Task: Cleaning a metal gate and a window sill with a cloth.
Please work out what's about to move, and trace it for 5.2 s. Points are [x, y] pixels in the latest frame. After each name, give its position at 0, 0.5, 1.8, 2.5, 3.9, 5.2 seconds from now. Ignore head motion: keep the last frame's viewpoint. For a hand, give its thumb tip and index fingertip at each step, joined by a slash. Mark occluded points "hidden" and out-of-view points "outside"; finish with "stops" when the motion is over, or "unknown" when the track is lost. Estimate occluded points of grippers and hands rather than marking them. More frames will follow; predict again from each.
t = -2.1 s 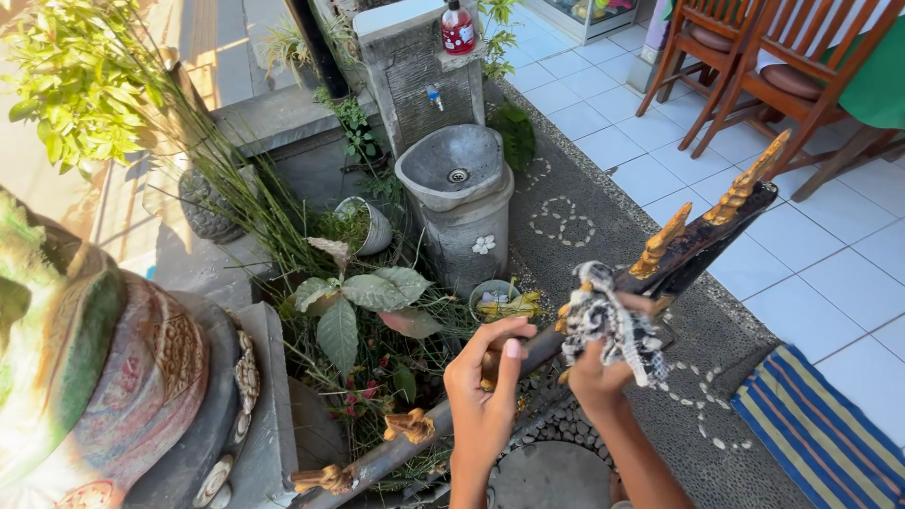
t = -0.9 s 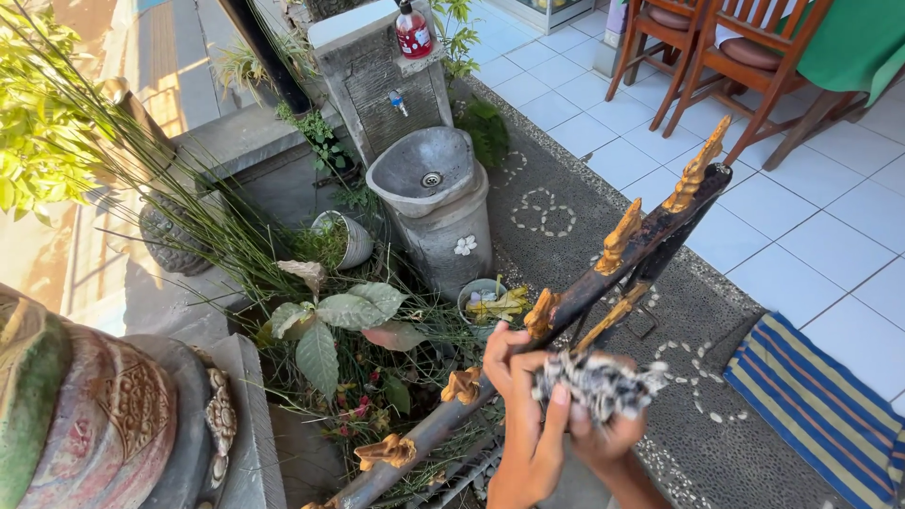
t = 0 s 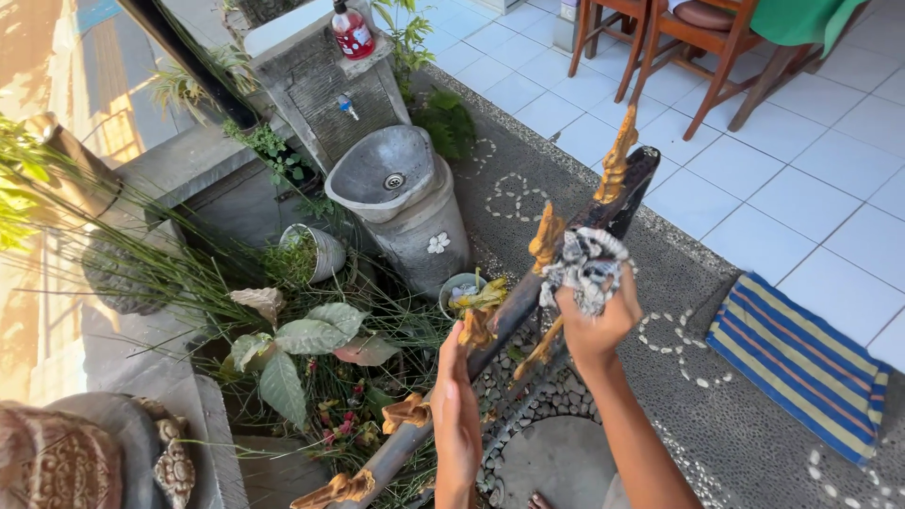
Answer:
black and white checkered cloth: [585, 269] [514, 343] [593, 204] [568, 200] [527, 254] [509, 294]
left hand: [451, 371]/[456, 325] [452, 440]/[446, 392] [581, 326]/[572, 302] [608, 203]/[552, 173] [547, 155]/[502, 131] [525, 179]/[476, 147]
right hand: [558, 288]/[563, 288] [496, 354]/[512, 344] [578, 208]/[588, 196] [565, 191]/[560, 201] [526, 243]/[528, 248] [516, 274]/[523, 275]

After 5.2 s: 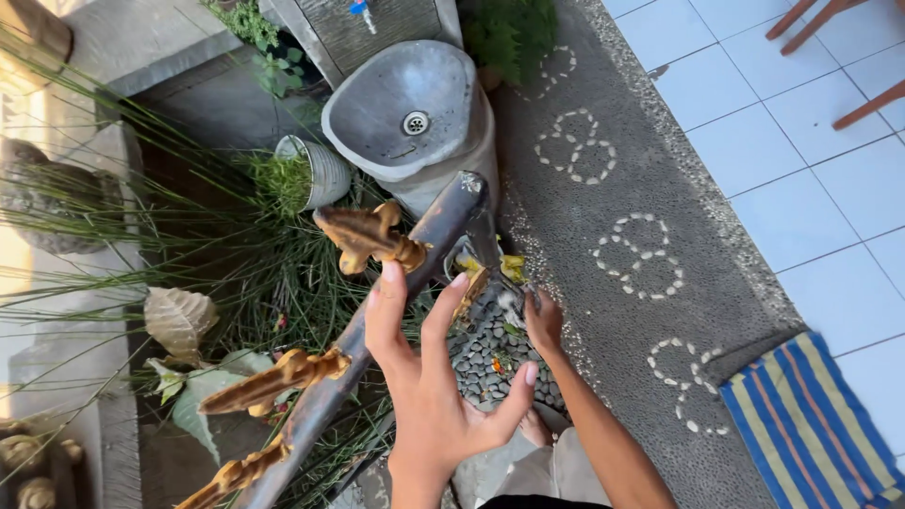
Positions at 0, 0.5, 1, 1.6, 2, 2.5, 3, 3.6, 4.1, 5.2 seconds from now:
black and white checkered cloth: [515, 305] [516, 306] [494, 304] [506, 301] [504, 293] [506, 291] [518, 291] [522, 302] [523, 308] [586, 255]
left hand: [529, 366]/[455, 289] [529, 380]/[448, 296] [521, 325]/[490, 321] [497, 293]/[500, 290] [508, 294]/[499, 298] [513, 292]/[501, 301] [508, 299]/[489, 306] [457, 293]/[440, 297] [502, 303]/[482, 306] [608, 260]/[586, 255]
right hand: [532, 287]/[541, 284] [527, 283]/[522, 289] [501, 289]/[503, 281] [504, 296]/[510, 280] [498, 300]/[508, 287] [497, 299]/[506, 283] [513, 296]/[512, 287] [519, 311]/[518, 293] [518, 309]/[515, 297] [588, 262]/[596, 254]

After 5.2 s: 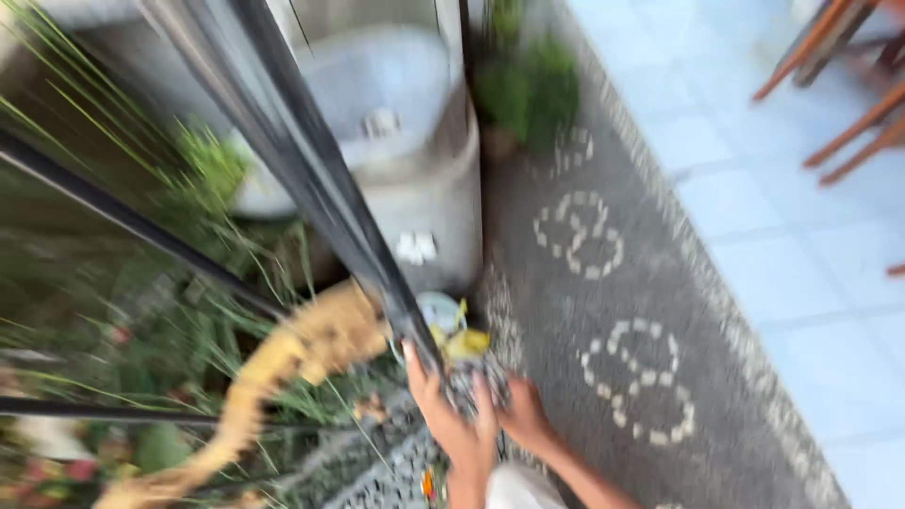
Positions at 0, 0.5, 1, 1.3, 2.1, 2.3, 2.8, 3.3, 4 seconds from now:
black and white checkered cloth: [478, 386] [541, 296] [630, 170] [586, 75] outside outside outside outside outside
right hand: [480, 395]/[491, 385] [644, 267]/[653, 261] [641, 191]/[649, 175] [595, 84]/[611, 81] outside outside outside outside outside

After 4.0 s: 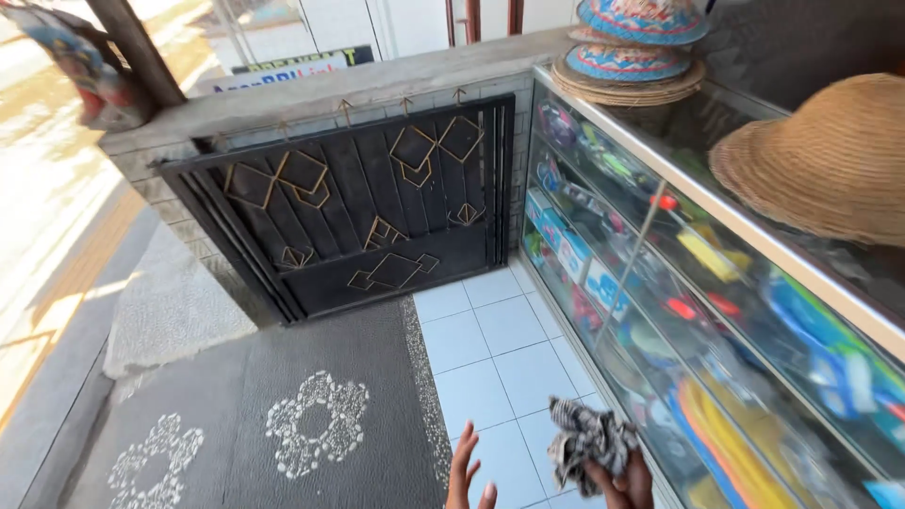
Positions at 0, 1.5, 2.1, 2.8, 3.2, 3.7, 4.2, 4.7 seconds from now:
black and white checkered cloth: [590, 443] [443, 174] [448, 177] [442, 177] [441, 187] [473, 186] [478, 184] [431, 187]
left hand: [487, 478]/[468, 436] [420, 183]/[414, 178] [423, 178]/[415, 185] [428, 164]/[423, 173] [424, 168]/[420, 179] [420, 166]/[420, 178] [422, 178]/[418, 187] [419, 164]/[416, 161]
right hand: [591, 464]/[607, 425] [446, 182]/[453, 172] [441, 181]/[445, 178] [443, 180]/[447, 171] [443, 192]/[449, 180] [459, 193]/[464, 180] [473, 184]/[477, 177] [430, 190]/[437, 183]

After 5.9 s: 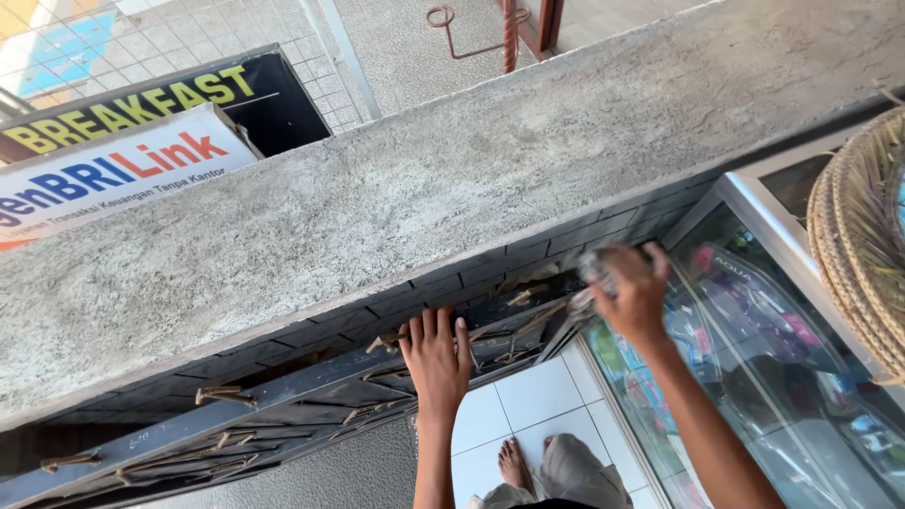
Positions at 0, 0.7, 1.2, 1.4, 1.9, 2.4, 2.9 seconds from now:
black and white checkered cloth: [597, 277] [465, 361] [501, 362] [433, 381] [444, 368] [495, 348] [470, 343]
left hand: [454, 321]/[447, 318] [387, 395]/[367, 377] [399, 404]/[397, 393] [397, 403]/[395, 392] [396, 391]/[393, 377] [394, 381]/[392, 370] [392, 375]/[388, 367]
right hand: [595, 274]/[603, 256] [474, 372]/[482, 344] [487, 370]/[489, 348] [454, 381]/[453, 359] [457, 379]/[463, 353] [487, 358]/[495, 333] [469, 359]/[481, 336]

